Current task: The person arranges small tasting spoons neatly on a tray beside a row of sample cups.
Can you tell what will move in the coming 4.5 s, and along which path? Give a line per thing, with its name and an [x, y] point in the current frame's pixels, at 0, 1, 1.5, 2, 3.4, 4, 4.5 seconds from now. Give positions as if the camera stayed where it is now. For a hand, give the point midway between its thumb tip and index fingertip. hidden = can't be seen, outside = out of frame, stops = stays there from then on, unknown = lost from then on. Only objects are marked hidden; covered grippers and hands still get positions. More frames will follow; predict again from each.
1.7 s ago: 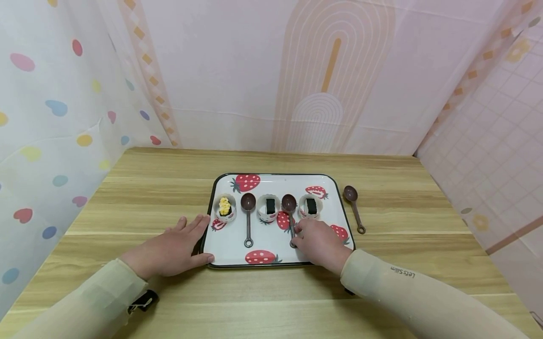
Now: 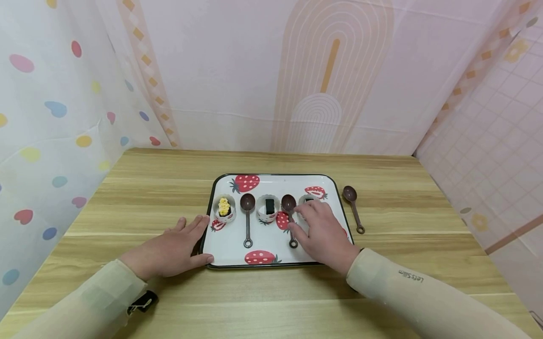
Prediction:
right hand: [279, 217] [282, 210] [284, 210] [287, 209] [308, 206] [322, 205] [329, 207]

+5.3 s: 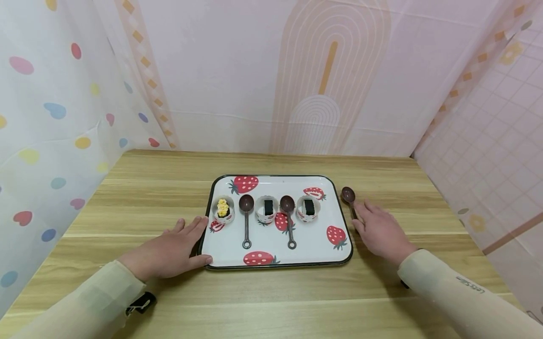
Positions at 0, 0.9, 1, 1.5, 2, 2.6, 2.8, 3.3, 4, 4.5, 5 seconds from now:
brown plastic tasting spoon: [351, 207] [351, 207] [351, 207] [351, 207] [350, 207] [351, 207] [352, 207] [353, 208] [349, 202] [344, 204] [339, 206]
right hand: [340, 210] [342, 221] [342, 223] [344, 230] [343, 230] [343, 230] [343, 230] [344, 229] [338, 225] [333, 227] [329, 231]

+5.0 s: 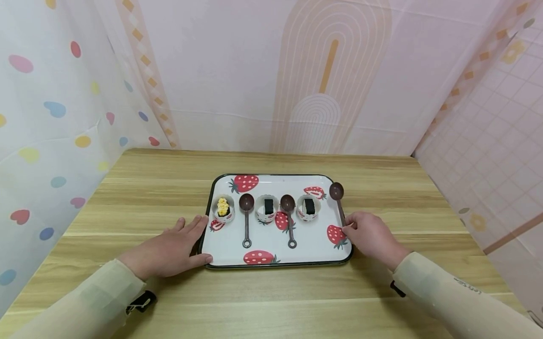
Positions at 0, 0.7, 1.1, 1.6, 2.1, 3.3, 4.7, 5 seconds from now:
brown plastic tasting spoon: [339, 205] [334, 209] [331, 212] [330, 214] stops
right hand: [329, 230] [325, 233] [324, 237] [322, 239] stops

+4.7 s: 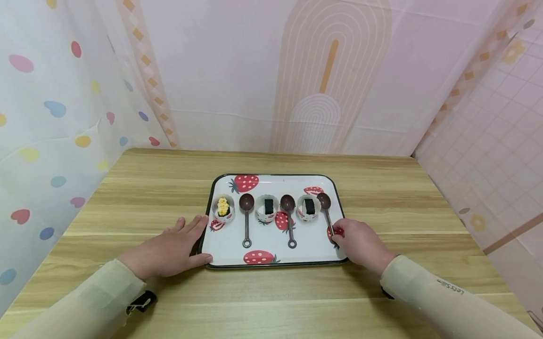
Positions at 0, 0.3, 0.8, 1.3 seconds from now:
right hand: [319, 238] [319, 238] [320, 233] [326, 217]

